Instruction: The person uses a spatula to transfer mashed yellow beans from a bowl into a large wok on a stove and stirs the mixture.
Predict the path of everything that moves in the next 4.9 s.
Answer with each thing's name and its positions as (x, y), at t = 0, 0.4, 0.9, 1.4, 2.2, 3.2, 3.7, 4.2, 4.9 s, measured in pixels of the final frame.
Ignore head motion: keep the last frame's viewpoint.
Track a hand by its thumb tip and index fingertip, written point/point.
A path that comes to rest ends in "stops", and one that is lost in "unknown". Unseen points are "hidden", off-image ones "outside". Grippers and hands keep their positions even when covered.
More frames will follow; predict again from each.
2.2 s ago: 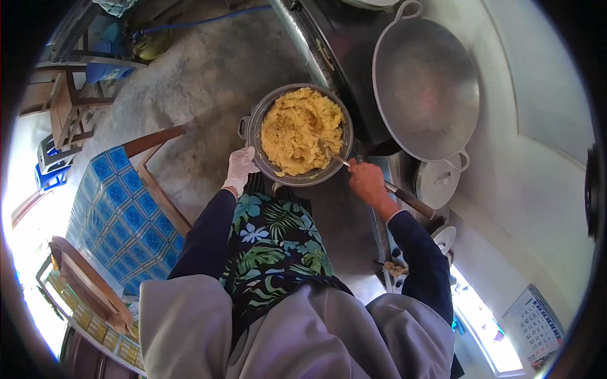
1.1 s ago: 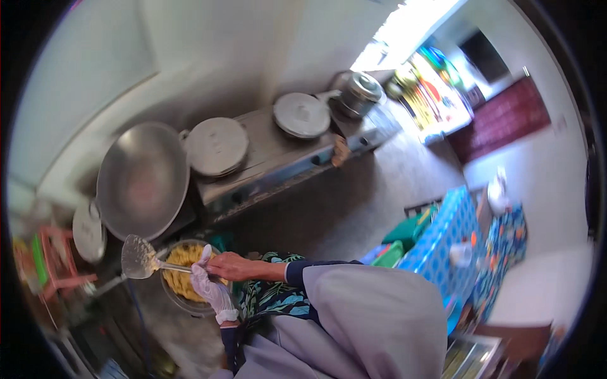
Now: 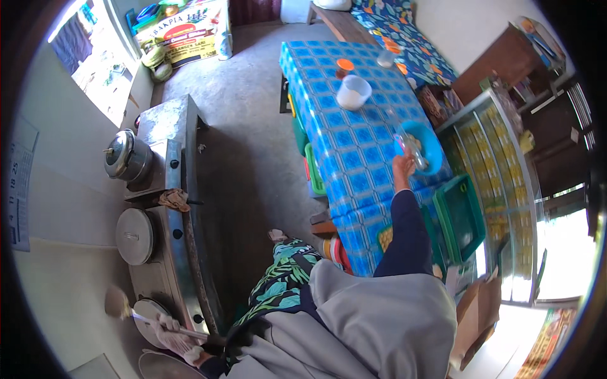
long metal spatula with wooden handle: (159, 325) (141, 227) (133, 201) (107, 218) (110, 212) (134, 271) (110, 233) (111, 166) (117, 163)
pink plastic spatula: (402, 145) (362, 119) (292, 84) (104, 128) (85, 137) (96, 245) (69, 195) (86, 127) (97, 126)
steel pot lid with glass center: (119, 153) (119, 153) (119, 153) (119, 153) (117, 160) (135, 242) stops
left hand: (153, 320)/(155, 314) (144, 228)/(151, 225) (131, 201)/(139, 197) (107, 217)/(114, 216) (112, 210)/(118, 205) (137, 268)/(141, 260) (112, 231)/(119, 228) (115, 164)/(121, 169) (120, 161)/(127, 166)
right hand: (403, 154)/(408, 148) (410, 147)/(400, 141) (325, 80)/(322, 79) (130, 131)/(129, 130) (105, 146)/(108, 147) (128, 242)/(126, 243) (110, 199)/(113, 198) (128, 147)/(126, 147) (130, 147)/(132, 147)

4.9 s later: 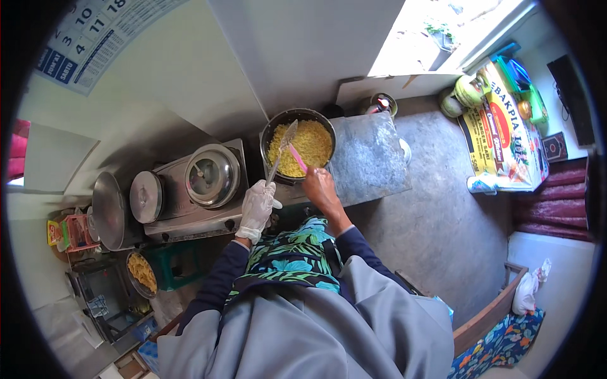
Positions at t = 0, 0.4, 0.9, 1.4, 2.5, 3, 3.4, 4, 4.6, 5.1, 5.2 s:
long metal spatula with wooden handle: (272, 173) (260, 176) (264, 180) (209, 221) (162, 271) (173, 265) (180, 277) (183, 277) (185, 281) (149, 280) (156, 281)
pink plastic spatula: (298, 158) (284, 153) (309, 144) (259, 153) (195, 161) (283, 128) (281, 131) (282, 133) (274, 148) (248, 192) (248, 192)
steel pot lid with glass center: (211, 175) (211, 175) (211, 175) (211, 175) (216, 166) (297, 142) (294, 142) (294, 144) (290, 147) stops
left hand: (273, 183)/(270, 196) (258, 184)/(259, 192) (261, 194)/(256, 180) (213, 238)/(206, 228) (167, 279)/(165, 275) (179, 274)/(178, 269) (189, 284)/(188, 280) (193, 284)/(192, 279) (193, 287)/(190, 283) (149, 279)/(154, 272) (152, 286)/(156, 280)
right hand: (308, 177)/(309, 175) (302, 179)/(300, 171) (323, 159)/(323, 157) (284, 164)/(284, 163) (225, 158)/(223, 156) (305, 132)/(305, 129) (301, 134)/(303, 131) (302, 132)/(301, 128) (299, 151)/(300, 128) (186, 267)/(181, 259) (177, 282)/(178, 279)

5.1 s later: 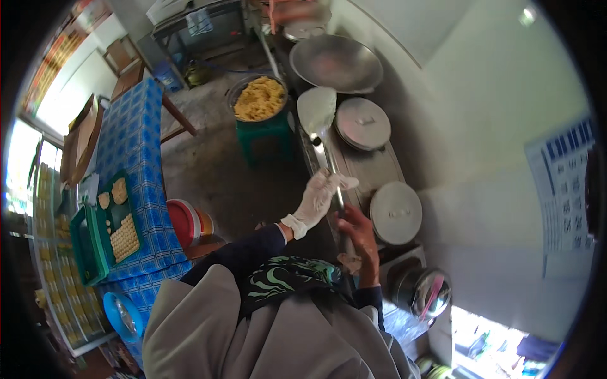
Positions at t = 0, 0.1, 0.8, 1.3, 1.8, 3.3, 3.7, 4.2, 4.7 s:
long metal spatula with wooden handle: (328, 171) (309, 165) (284, 89) (285, 103) (277, 117) (269, 107) (278, 75) (342, 79) (332, 81)
left hand: (337, 178)/(340, 179) (312, 168)/(317, 170) (225, 111)/(225, 121) (229, 95)/(225, 98) (232, 96)/(226, 96) (231, 97)/(229, 100) (220, 102)/(214, 102) (233, 96)/(226, 102) (238, 91)/(231, 93)
right hand: (342, 219)/(344, 206) (314, 200)/(311, 194) (290, 94)/(288, 87) (288, 103)/(294, 104) (277, 115)/(285, 121) (268, 105)/(275, 114) (281, 72)/(285, 82) (341, 81)/(346, 79) (330, 86)/(336, 81)

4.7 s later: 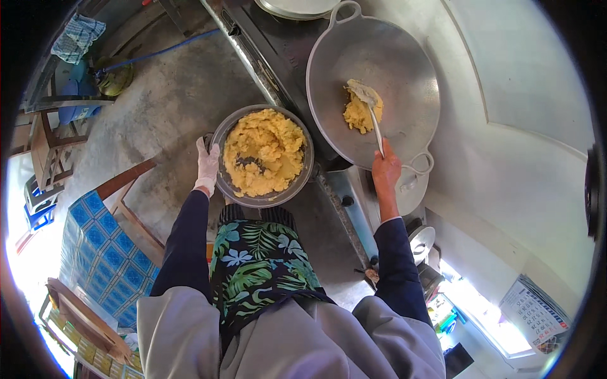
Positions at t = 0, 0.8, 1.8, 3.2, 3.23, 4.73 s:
long metal spatula with wooden handle: (378, 138) (311, 188) (301, 176) (268, 177) (268, 176) (360, 211)
left hand: (216, 145)/(200, 138) (222, 145)/(203, 136) (220, 145)/(204, 137) (258, 104)/(259, 108) (258, 105)/(258, 109) (237, 117)/(234, 110)
right hand: (378, 153)/(385, 139) (309, 205)/(315, 191) (307, 204)/(311, 179) (269, 177)/(270, 186) (269, 178)/(270, 187) (364, 220)/(365, 227)

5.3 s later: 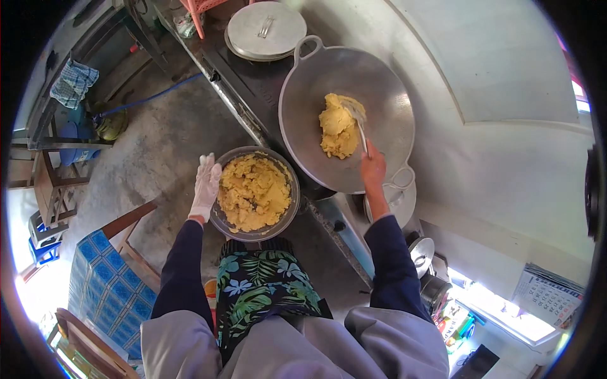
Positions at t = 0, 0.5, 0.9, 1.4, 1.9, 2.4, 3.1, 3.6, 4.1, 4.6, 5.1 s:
long metal spatula with wooden handle: (363, 140) (347, 135) (346, 141) (362, 156) (347, 155) (332, 161) (348, 165) (365, 151) (364, 169) (316, 218) (287, 189)
left hand: (218, 169)/(211, 157) (178, 251)/(178, 243) (174, 268)/(178, 265) (167, 283)/(173, 277) (169, 280)/(178, 277) (181, 295)/(194, 291) (179, 282)/(186, 279) (168, 276)/(165, 268) (181, 261)/(190, 259) (201, 212)/(207, 215) (206, 214)/(211, 206)
right hand: (365, 155)/(370, 142) (346, 149)/(348, 134) (348, 154)/(353, 137) (363, 160)/(363, 154) (355, 158)/(350, 152) (341, 171)/(342, 158) (353, 185)/(353, 171) (352, 162)/(349, 155) (358, 181)/(360, 169) (327, 232)/(325, 224) (296, 201)/(288, 187)

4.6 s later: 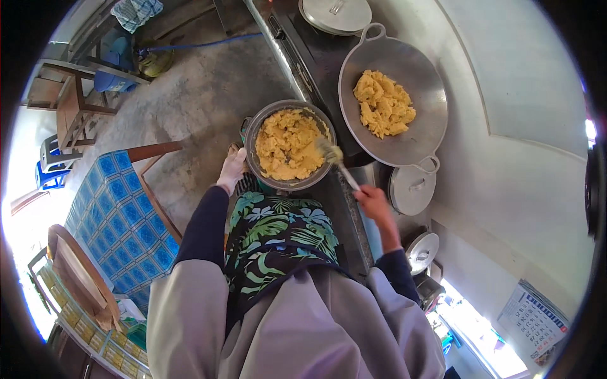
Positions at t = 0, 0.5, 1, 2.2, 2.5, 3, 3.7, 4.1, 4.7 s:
long metal spatula with wooden handle: (349, 178) (326, 150) (310, 188) (301, 164) (308, 176) (404, 172) (389, 118) (390, 136) (399, 137)
gray bowl of mashed yellow beans: (290, 145) (286, 145) (289, 143) (288, 130) (289, 130) (302, 135) (297, 136) (290, 139) (291, 140)
left hand: (241, 151)/(243, 157) (238, 160)/(244, 154) (251, 163)/(250, 160) (281, 108)/(283, 105) (267, 106)/(271, 103) (256, 116)/(252, 112) (243, 136)/(240, 131) (237, 144)/(233, 137) (239, 150)/(241, 146)
right hand: (356, 193)/(355, 185) (332, 161)/(327, 149) (313, 197)/(312, 191) (301, 168)/(302, 159) (309, 179)/(310, 170) (402, 181)/(404, 166) (386, 131)/(393, 119) (385, 149)/(395, 135) (396, 148)/(401, 138)

